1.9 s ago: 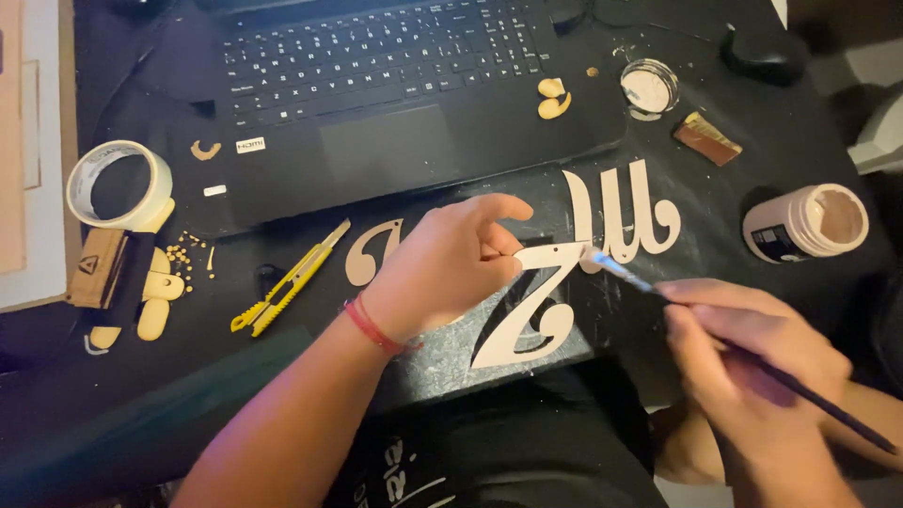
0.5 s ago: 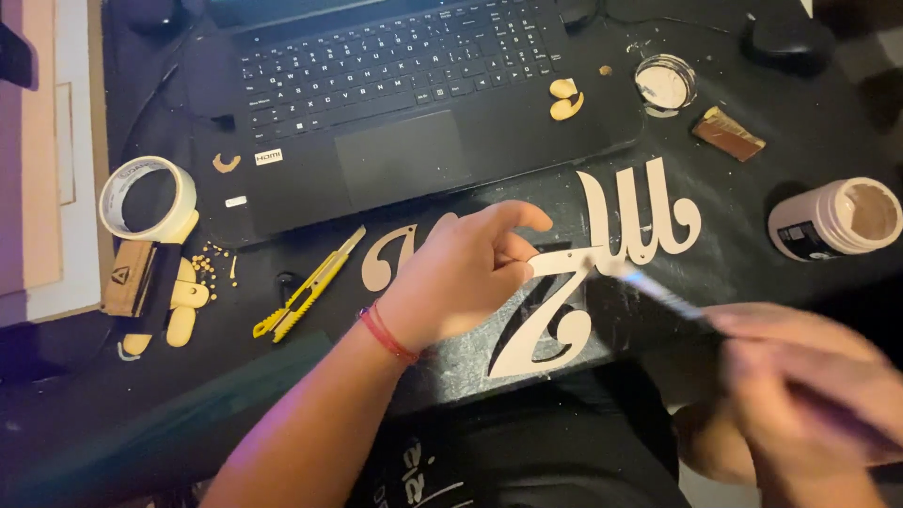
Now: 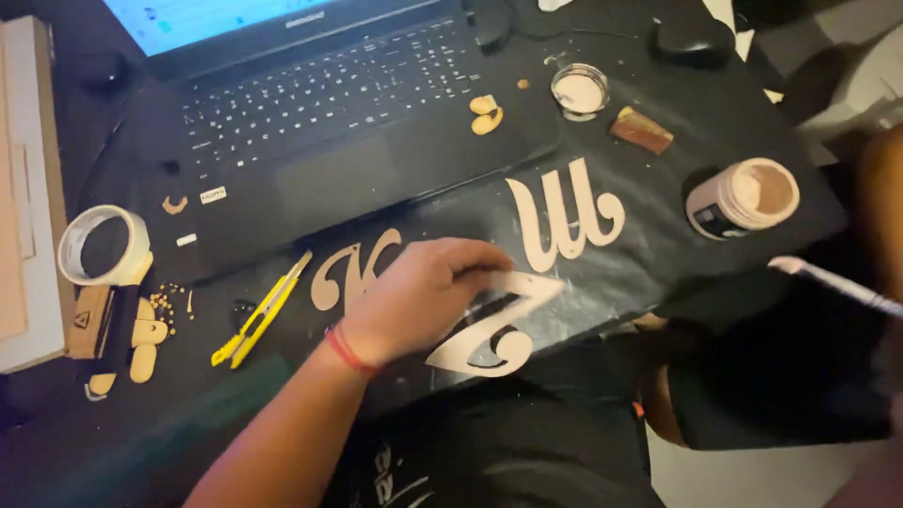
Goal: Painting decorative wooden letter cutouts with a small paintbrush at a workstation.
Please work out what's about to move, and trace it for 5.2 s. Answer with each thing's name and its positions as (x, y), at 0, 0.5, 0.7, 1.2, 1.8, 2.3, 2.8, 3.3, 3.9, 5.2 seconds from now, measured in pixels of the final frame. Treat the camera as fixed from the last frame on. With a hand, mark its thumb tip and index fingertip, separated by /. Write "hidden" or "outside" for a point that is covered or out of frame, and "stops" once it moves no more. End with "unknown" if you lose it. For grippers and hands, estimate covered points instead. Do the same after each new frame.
small black-handled paintbrush: (794, 328) (872, 330) outside (891, 184) (877, 269) (625, 319) (586, 297) (596, 344) (620, 337) (592, 348)
wooden letter Z cutout: (497, 322) (463, 232) (492, 295) (495, 278) (495, 278) (472, 287) (473, 296) (457, 291) stops
left hand: (486, 273)/(510, 260) (524, 299)/(518, 308) (504, 297)/(543, 304) (367, 267)/(407, 269) (454, 254)/(478, 249) (429, 275)/(479, 294) (435, 280)/(458, 301) (422, 265)/(455, 267) (468, 294)/(458, 230) (418, 293)/(451, 246)

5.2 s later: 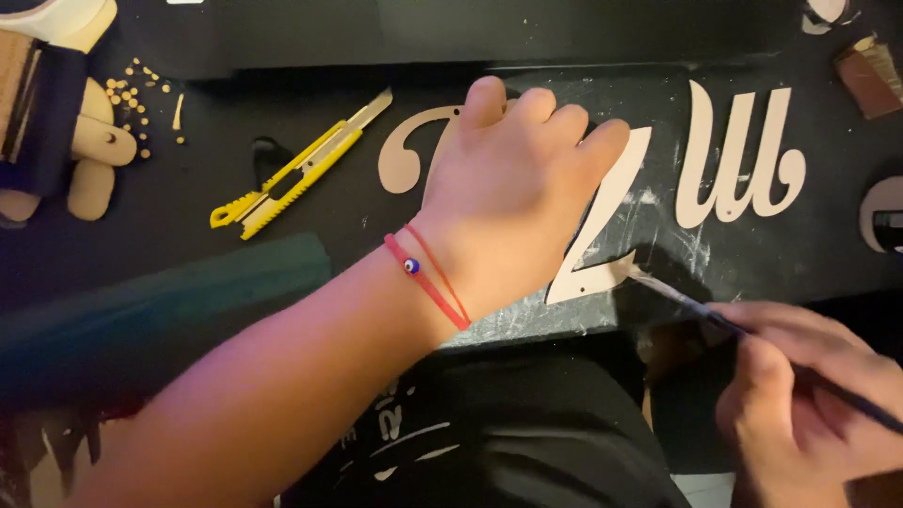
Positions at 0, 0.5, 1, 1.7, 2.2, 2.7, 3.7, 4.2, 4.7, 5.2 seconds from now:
small black-handled paintbrush: (769, 349) (747, 386) (778, 378) (781, 315) (800, 302) (776, 375) (712, 393) (673, 384) (661, 383) (679, 384)
left hand: (525, 203)/(606, 153) (514, 197)/(577, 178) (505, 202)/(572, 184) (510, 200)/(578, 182) (513, 198)/(575, 183) (515, 195)/(574, 183) (516, 198)/(572, 183) (516, 206)/(572, 179) (522, 200)/(575, 177) (512, 200)/(569, 182)
right hand: (761, 322)/(748, 340) (710, 372)/(733, 369) (751, 365)/(772, 368) (777, 315)/(810, 305) (783, 306)/(807, 291) (736, 363)/(721, 352) (677, 405)/(694, 388) (660, 405)/(667, 392) (640, 391)/(650, 386) (670, 415)/(674, 402)

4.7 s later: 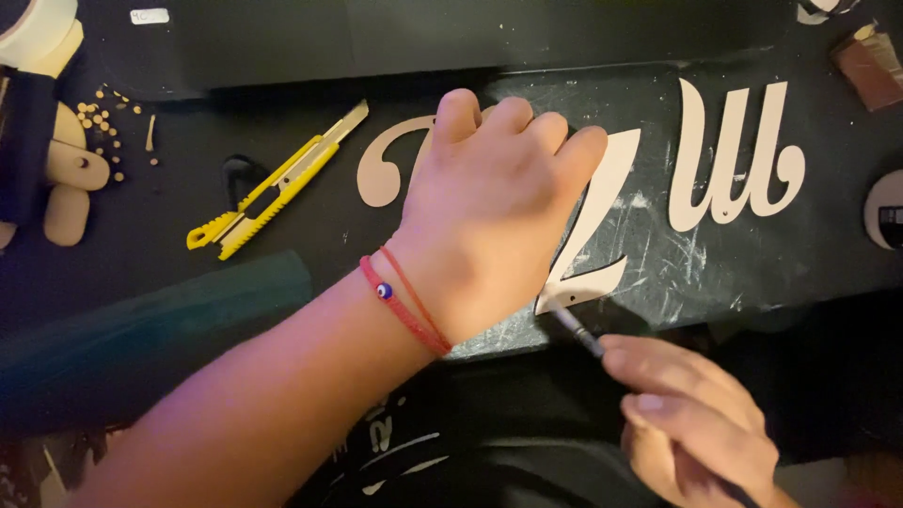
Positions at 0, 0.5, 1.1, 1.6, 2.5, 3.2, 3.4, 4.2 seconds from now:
small black-handled paintbrush: (652, 399) (672, 398) (689, 406) (763, 317) (757, 275) (755, 289) (736, 285) (693, 389)
right hand: (630, 407)/(641, 403) (663, 432)/(667, 417) (694, 449)/(685, 416) (781, 319)/(796, 317) (762, 275)/(775, 269) (788, 292)/(760, 281) (743, 289)/(750, 279) (664, 388)/(686, 378)

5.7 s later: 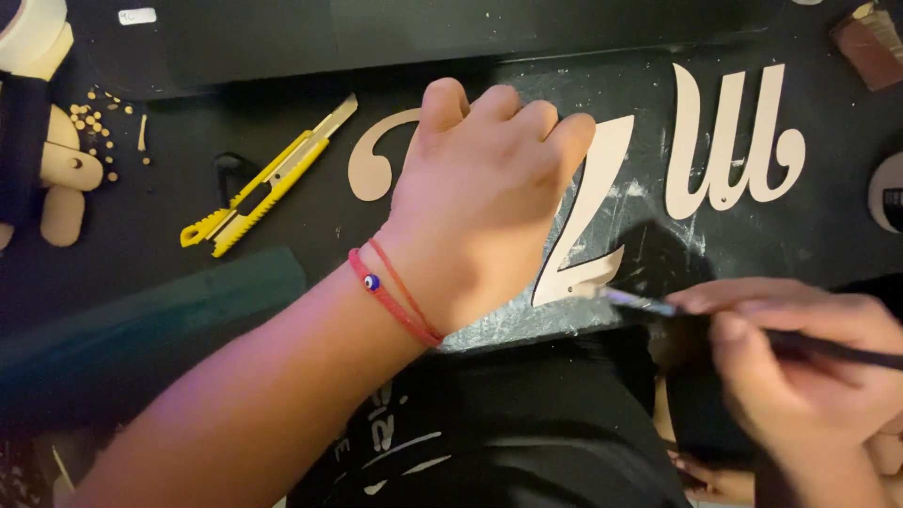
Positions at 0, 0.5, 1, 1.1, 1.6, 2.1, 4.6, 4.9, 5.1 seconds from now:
small black-handled paintbrush: (748, 330) (719, 332) (747, 319) (785, 290) (775, 279) (802, 256) hidden (793, 276) (864, 354)
wooden letter Z cutout: (583, 209) (583, 207) (583, 206) (582, 206) (581, 208) (578, 209) (557, 173) (566, 146) (577, 134)
left hand: (487, 201)/(545, 181) (493, 198)/(548, 176) (482, 195)/(543, 183) (483, 195)/(544, 179) (486, 195)/(547, 175) (476, 199)/(541, 181) (551, 204)/(552, 151) (581, 216)/(532, 178) (612, 205)/(553, 189)
right hand: (722, 316)/(739, 320) (671, 316)/(672, 325) (691, 297)/(693, 307) (761, 271)/(759, 285) (735, 260)/(743, 269) (768, 238)/(771, 252) unknown

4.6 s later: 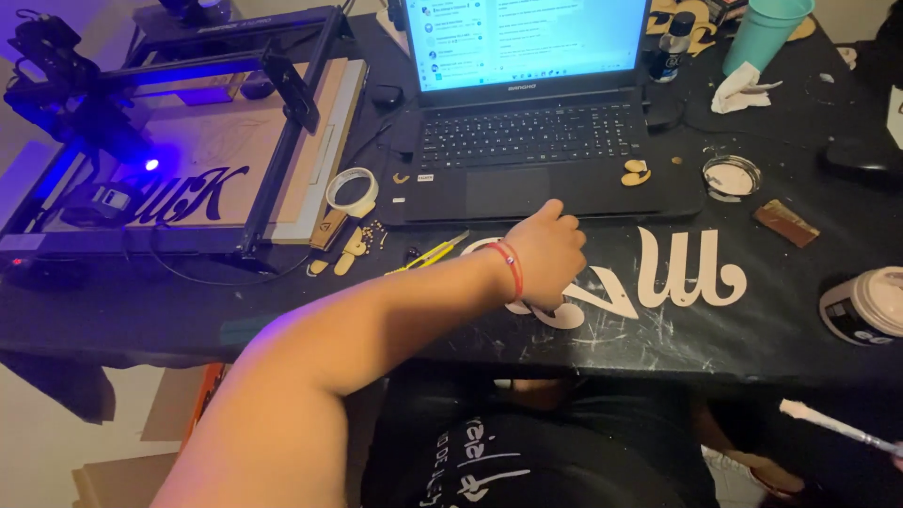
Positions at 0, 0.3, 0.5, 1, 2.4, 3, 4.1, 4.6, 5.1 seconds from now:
small black-handled paintbrush: hidden (884, 455) (880, 475) (863, 485) (812, 283) (814, 282) (805, 275) stops
wooden letter Z cutout: (581, 294) (583, 276) (590, 270) (600, 272) (602, 292) stops
left hand: (559, 292)/(564, 269) (572, 296)/(551, 281) (591, 293)/(563, 288) (597, 285)/(573, 282) (441, 312)/(431, 326) (444, 305)/(445, 312) (465, 323)/(464, 325) (475, 330)/(476, 331) (465, 327)/(475, 327)

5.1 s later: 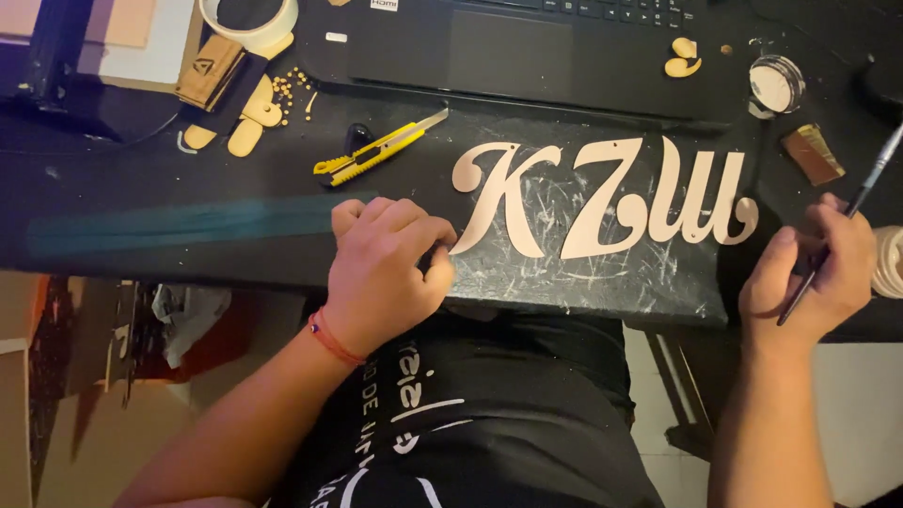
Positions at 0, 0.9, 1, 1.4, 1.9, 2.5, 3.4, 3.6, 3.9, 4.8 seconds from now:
small black-handled paintbrush: (845, 222) (842, 230) (814, 231) (897, 376) outside outside outside outside outside (744, 327)
wooden letter M cutout: (700, 193) (700, 193) (700, 193) (700, 193) (693, 203) (737, 246) (758, 235) (758, 233) (770, 224) (762, 231)
left hand: (433, 245)/(447, 247) (452, 251)/(449, 257) (458, 253)/(451, 265) (544, 235)/(573, 228) (689, 167)/(690, 194) (709, 238)/(701, 230) (671, 216)/(661, 195) (674, 209)/(671, 191) (697, 206)/(677, 180) (520, 266)/(524, 242)
right hand: (792, 233)/(812, 212) (792, 233)/(809, 227) (771, 233)/(786, 228) (830, 367)/(866, 380) (874, 488)/outside outside outside outside outside (675, 354)/(716, 348)

